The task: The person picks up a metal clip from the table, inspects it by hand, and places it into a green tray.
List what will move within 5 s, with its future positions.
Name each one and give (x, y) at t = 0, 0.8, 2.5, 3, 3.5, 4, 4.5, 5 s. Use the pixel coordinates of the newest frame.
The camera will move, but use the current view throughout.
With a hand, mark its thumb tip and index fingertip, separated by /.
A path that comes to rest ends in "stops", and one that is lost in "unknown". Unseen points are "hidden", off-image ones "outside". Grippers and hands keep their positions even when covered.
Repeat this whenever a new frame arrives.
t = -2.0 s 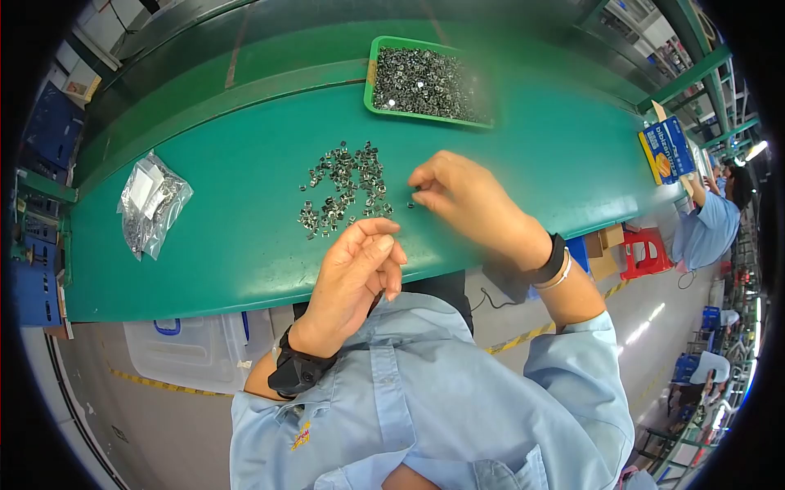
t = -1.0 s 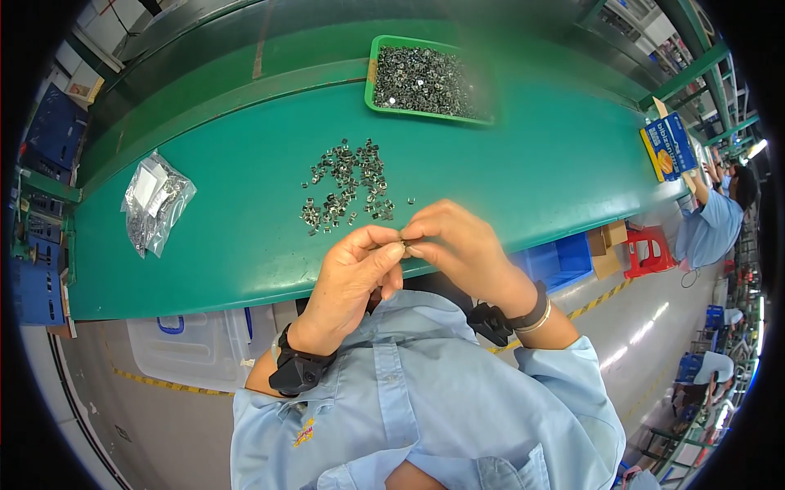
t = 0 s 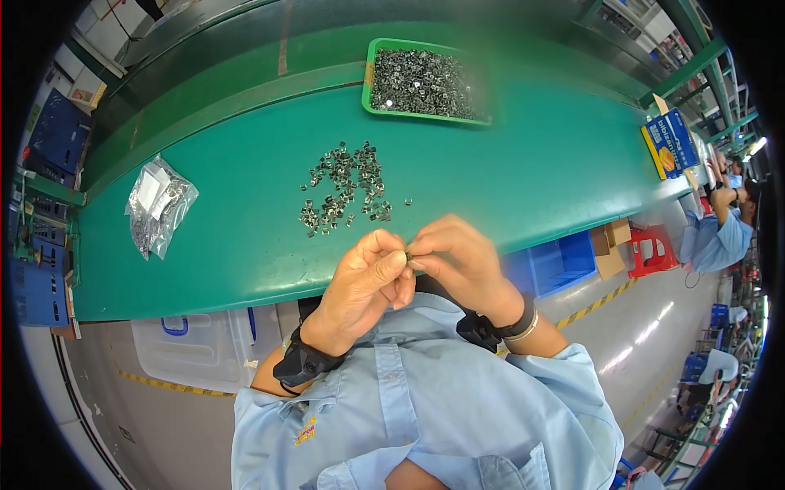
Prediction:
small metal clip: (408, 202) (408, 202) hidden (407, 249) (409, 252) (417, 259) stops
right hand: (413, 263)/(415, 249) (414, 261)/(421, 252) (413, 261)/(389, 230) (417, 257)/(419, 246) (417, 260)/(420, 249) (421, 266)/(425, 254) (421, 267)/(427, 258) (420, 267)/(424, 261)

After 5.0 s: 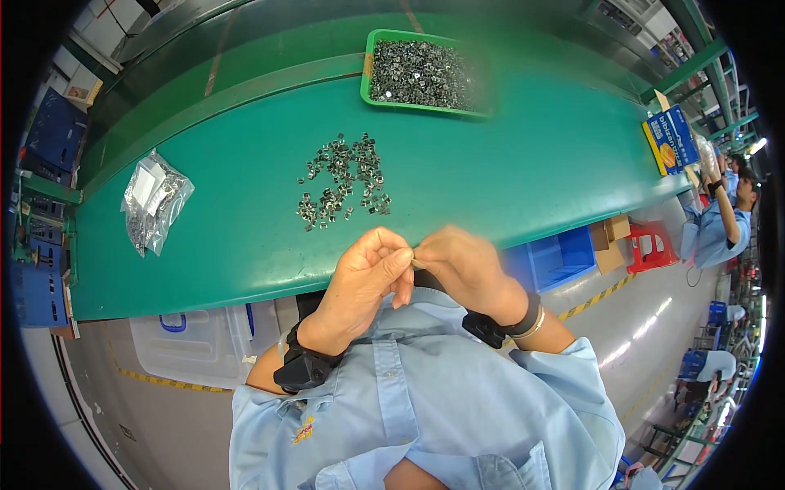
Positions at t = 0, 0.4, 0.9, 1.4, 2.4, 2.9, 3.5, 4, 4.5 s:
small metal clip: hidden hidden (396, 161) (396, 162) (405, 233) (396, 232) (399, 237) (406, 241) (409, 249)
left hand: (404, 249)/(406, 252) (375, 234)/(387, 233) (366, 235)/(380, 230) (367, 237)/(379, 229) (392, 230)/(403, 234) (384, 230)/(400, 231) (384, 234)/(393, 238) (391, 237)/(397, 245) (390, 241)/(398, 246)
right hand: (420, 262)/(424, 256) (462, 104)/(459, 95) (408, 144)/(391, 141) (407, 167)/(407, 156) (416, 241)/(417, 228) (409, 238)/(410, 226) (407, 246)/(410, 233) (415, 248)/(418, 239) (413, 256)/(418, 248)

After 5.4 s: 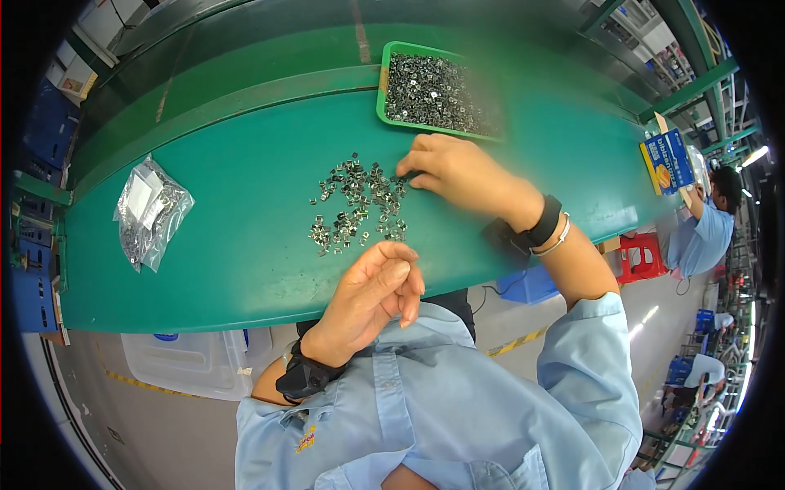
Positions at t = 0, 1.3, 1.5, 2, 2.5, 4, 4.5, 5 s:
small metal clip: (407, 178) (424, 267) (424, 267) (423, 273) (432, 276) hidden hidden hidden
small metal clip: hidden (410, 195) (410, 195) (410, 195) (410, 195) (410, 195) (413, 205) (417, 216)
left hand: (397, 262)/(412, 256) (416, 267)/(423, 267) (414, 267)/(423, 267) (410, 266)/(415, 271) (420, 270)/(423, 277) (401, 248)/(415, 249) (387, 253)/(401, 249) (391, 253)/(404, 249)
right hand: (418, 179)/(410, 169) (436, 271)/(438, 261) (434, 272)/(437, 263) (427, 279)/(434, 270) (433, 278)/(441, 270) (459, 209)/(462, 201) (424, 189)/(428, 178) (425, 223)/(427, 214)

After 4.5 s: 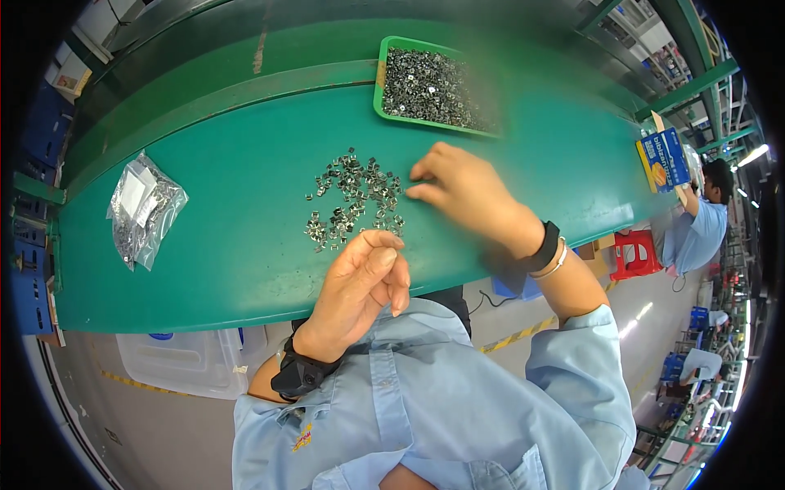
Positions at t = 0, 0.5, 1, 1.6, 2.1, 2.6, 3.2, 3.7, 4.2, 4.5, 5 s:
small metal clip: (412, 200) (415, 212) (416, 249) (412, 249) (409, 252) (410, 252) (413, 258) (426, 260) (427, 268) (424, 265) (427, 261)
left hand: (385, 249)/(399, 245) (389, 249)/(403, 245) (399, 239)/(412, 237) (397, 249)/(411, 242) (393, 252)/(407, 254) unknown
right hand: (421, 185)/(426, 173) (423, 219)/(425, 210) (425, 251)/(429, 241) (422, 255)/(426, 242) (417, 256)/(422, 244) (415, 256)/(420, 247) (417, 263)/(422, 256) (429, 265)/(435, 256) stops

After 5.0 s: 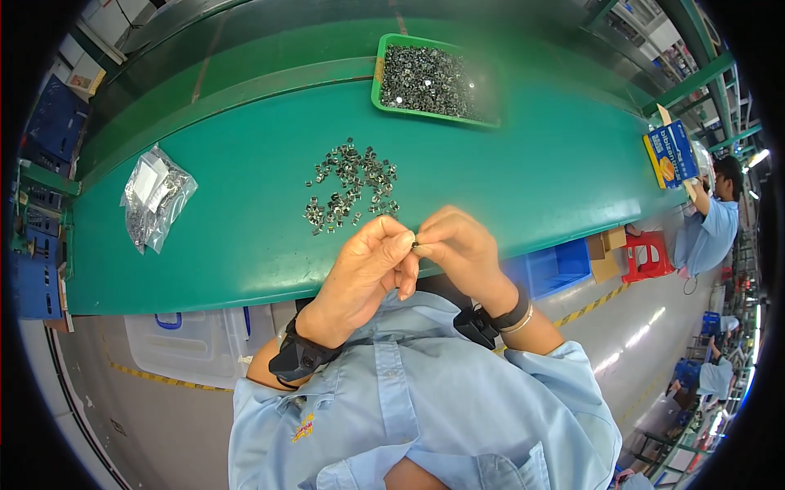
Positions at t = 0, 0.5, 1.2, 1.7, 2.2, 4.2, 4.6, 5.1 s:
small metal clip: hidden hidden hidden (417, 147) (418, 149) (413, 250) (420, 253) (419, 253)
left hand: (399, 230)/(408, 248) (375, 233)/(388, 233) (380, 232)/(393, 234) (377, 230)/(391, 233) (380, 235)/(395, 236) (401, 242)/(408, 249) stops
right hand: (417, 249)/(422, 241) (472, 93)/(472, 85) (427, 178)/(423, 169) (450, 160)/(447, 150) (424, 154)/(428, 145) (418, 253)/(421, 241) (423, 257)/(428, 245) (423, 260)/(429, 250)

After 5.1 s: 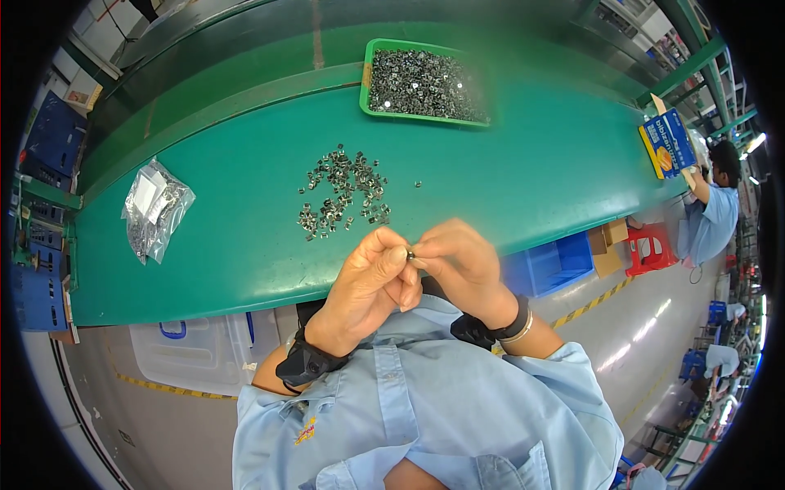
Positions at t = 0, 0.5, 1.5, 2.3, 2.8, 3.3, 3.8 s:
small metal clip: (418, 184) (418, 184) (418, 184) (412, 203) (408, 218) (408, 238) (406, 243)
left hand: (394, 245)/(403, 253) (396, 246)/(400, 255) (379, 237)/(393, 234) (383, 235)/(396, 232) (390, 229)/(402, 226) (396, 232)/(406, 238) (394, 237)/(403, 242)
right hand: (415, 262)/(421, 251) (415, 261)/(418, 253) (448, 148)/(452, 139) (413, 181)/(414, 169) (414, 225)/(412, 213) (418, 247)/(413, 236) (415, 248)/(417, 236)

